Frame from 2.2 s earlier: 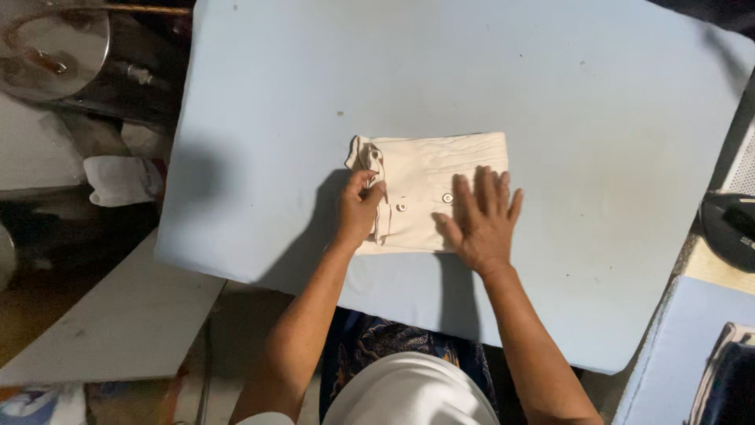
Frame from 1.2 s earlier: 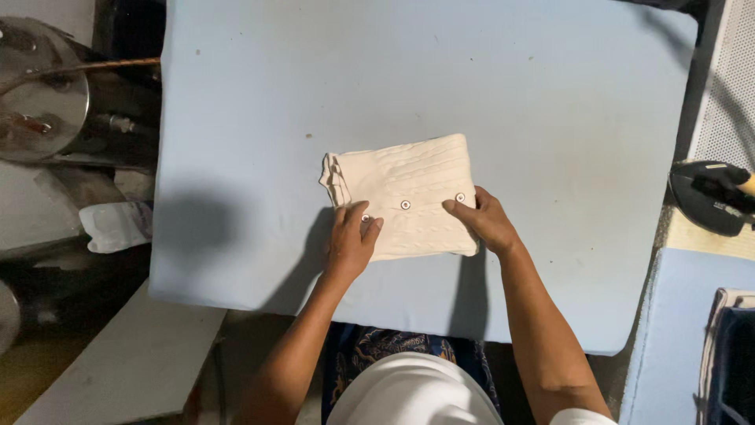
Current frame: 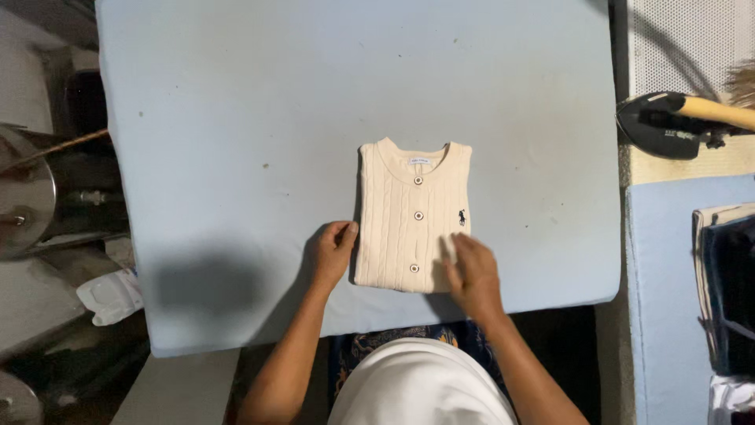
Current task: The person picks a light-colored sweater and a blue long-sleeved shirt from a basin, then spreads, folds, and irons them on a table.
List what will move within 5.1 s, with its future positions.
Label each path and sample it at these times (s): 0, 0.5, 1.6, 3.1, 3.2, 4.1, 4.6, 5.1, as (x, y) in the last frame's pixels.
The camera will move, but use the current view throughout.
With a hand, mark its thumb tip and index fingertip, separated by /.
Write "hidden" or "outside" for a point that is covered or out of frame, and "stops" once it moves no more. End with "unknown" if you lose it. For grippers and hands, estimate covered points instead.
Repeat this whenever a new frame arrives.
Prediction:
cream cable-knit buttoned sweater: (414, 217) (416, 217) (416, 213) (413, 219) (410, 218) (442, 244) (490, 307) (629, 421)
left hand: (357, 224)/(355, 223) (371, 225)/(361, 214) (375, 247)/(360, 232) (412, 166)/(404, 117) (412, 165)/(405, 122) (417, 185)/(409, 187) (465, 271)/(461, 253) (614, 386)/(609, 359)
right hand: (450, 259)/(453, 238) (453, 236)/(467, 217) (467, 243)/(465, 246) (440, 288)/(432, 290) (424, 280)/(422, 274) (482, 286)/(493, 273) (533, 355)/(541, 329) outside

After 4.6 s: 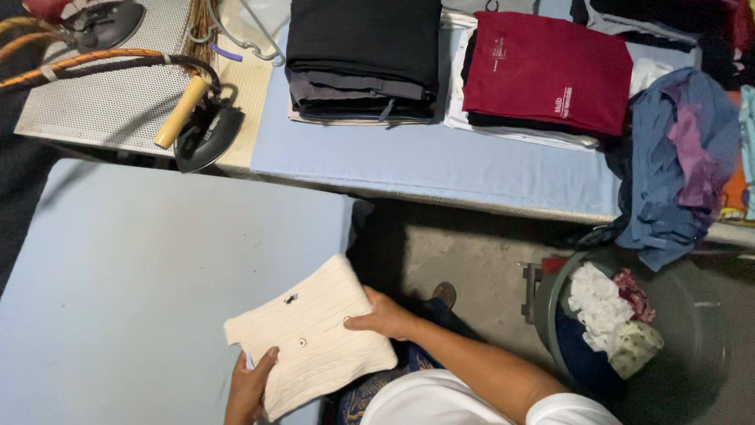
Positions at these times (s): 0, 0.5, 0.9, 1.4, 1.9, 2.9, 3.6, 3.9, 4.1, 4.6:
cream cable-knit buttoned sweater: (311, 338) (440, 239) (435, 182) (439, 134) (454, 117) (543, 61) (545, 61) (538, 71) (539, 74) (558, 1)
left hand: (276, 351)/(269, 340) (404, 246)/(391, 233) (400, 188)/(385, 178) (406, 132)/(395, 124) (420, 108)/(410, 100) (506, 64)/(489, 61) (505, 65)/(488, 65) (504, 69)/(492, 68) (504, 69)/(494, 65) outside
right hand: (346, 324)/(345, 293) (485, 233)/(478, 210) (482, 177)/(477, 156) (492, 140)/(490, 119) (514, 134)/(511, 116) (535, 9)/outside outside (606, 9)/(601, 13) (598, 66)/(597, 63) (607, 0)/outside

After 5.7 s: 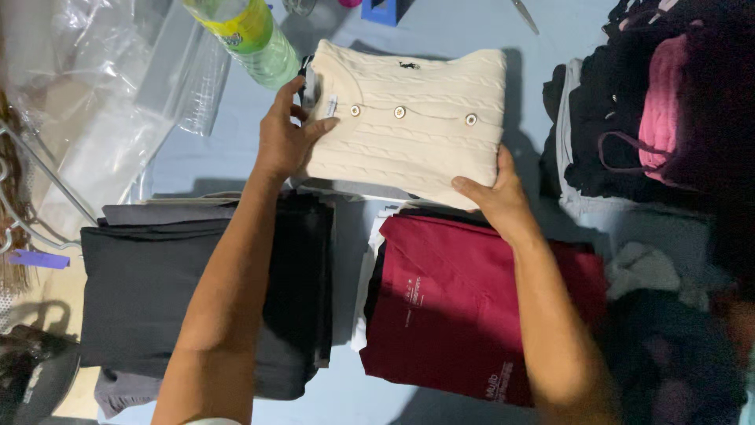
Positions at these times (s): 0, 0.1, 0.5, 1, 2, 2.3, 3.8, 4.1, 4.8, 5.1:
cream cable-knit buttoned sweater: (407, 124) (404, 130) (406, 129) (393, 130) (393, 130) (393, 130) (393, 130) hidden hidden hidden
left hand: (336, 130)/(301, 85) (335, 134)/(303, 88) (386, 119)/(373, 71) (415, 134)/(389, 80) (424, 131)/(396, 72) (428, 143)/(398, 85) outside outside outside outside
right hand: (452, 183)/(479, 144) (445, 187)/(476, 144) (460, 132)/(493, 83) (431, 115)/(448, 74) (441, 145)/(457, 110) (435, 130)/(466, 77) outside outside outside outside

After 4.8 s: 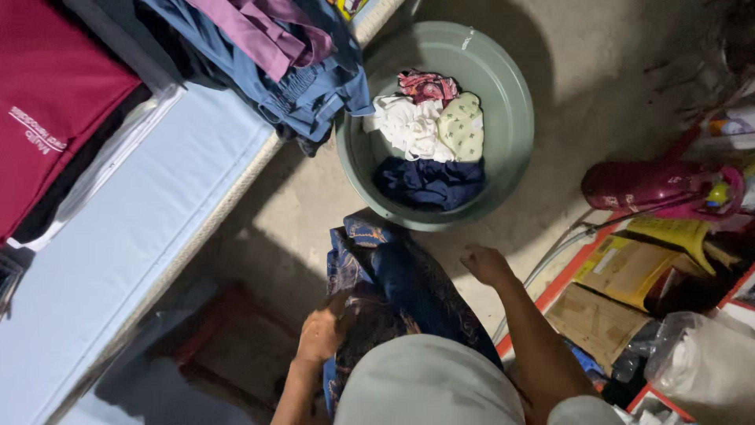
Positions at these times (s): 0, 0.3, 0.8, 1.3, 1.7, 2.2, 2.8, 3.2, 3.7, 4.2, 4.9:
navy blue long-sleeved shirt: (429, 184) (429, 184) (422, 183) (435, 204) (489, 187) (548, 140) (523, 148) (417, 162) (391, 187) (468, 177) (446, 237)
left hand: (355, 312)/(349, 292) (400, 301)/(393, 285) (431, 273)/(419, 264) (436, 210)/(428, 214) (483, 219)/(465, 200) (526, 185)/(518, 173) (499, 201)/(473, 180) (453, 178)/(453, 165) (304, 265)/(322, 244) (471, 245)/(438, 207) (478, 278)/(469, 276)
right hand: (459, 258)/(464, 245) (458, 208)/(460, 192) (441, 195)/(446, 198) (464, 293)/(453, 293) (645, 179)/(625, 179) outside (701, 46)/(703, 26) (517, 147)/(491, 106) (515, 131)/(509, 127) (527, 231)/(522, 226) (482, 250)/(471, 229)

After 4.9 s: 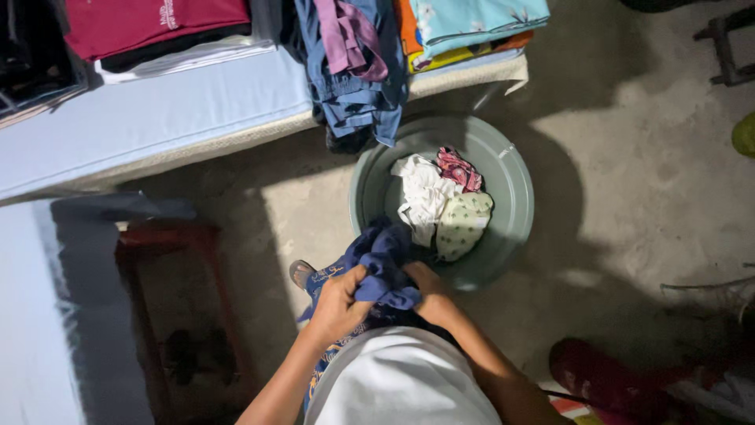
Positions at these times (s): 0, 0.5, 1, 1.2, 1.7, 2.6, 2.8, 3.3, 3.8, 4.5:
navy blue long-sleeved shirt: (382, 266) (386, 255) (376, 248) (348, 256) (222, 317) outside outside outside outside outside
left hand: (371, 291)/(366, 285) (340, 299)/(335, 277) (331, 309)/(332, 269) (314, 318)/(318, 286) (175, 378)/(176, 339) outside outside outside outside outside
right hand: (401, 290)/(402, 267) (445, 252)/(452, 244) (431, 225)/(443, 214) (403, 233)/(407, 221) (275, 249)/(268, 239) (67, 263)/(40, 265) outside outside outside outside

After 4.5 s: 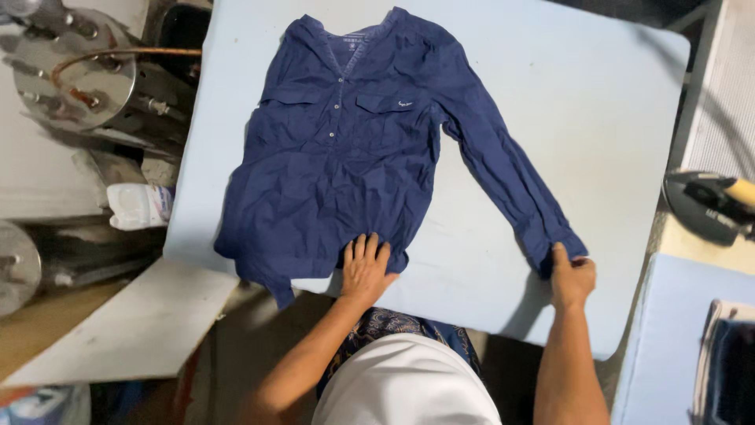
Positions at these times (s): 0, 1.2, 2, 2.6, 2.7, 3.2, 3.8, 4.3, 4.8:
navy blue long-sleeved shirt: (342, 153) (367, 180) (375, 167) (376, 164) (377, 163) (372, 169) (409, 166) (413, 167) (404, 169)
left hand: (394, 273)/(385, 244) (421, 102)/(405, 98) (420, 77)/(407, 80) (432, 194)/(442, 179) (419, 188)/(441, 175) (421, 209)/(441, 188) (524, 241)/(549, 223) (517, 240)/(554, 221) (557, 276)/(585, 253)
right hand: (558, 246)/(572, 258) (633, 295)/(624, 300) (657, 273)/(649, 272) (623, 294)/(624, 298) (629, 306)/(629, 308) (601, 324)/(612, 322) (627, 298)/(629, 296) (626, 293)/(636, 296) (597, 325)/(602, 337)

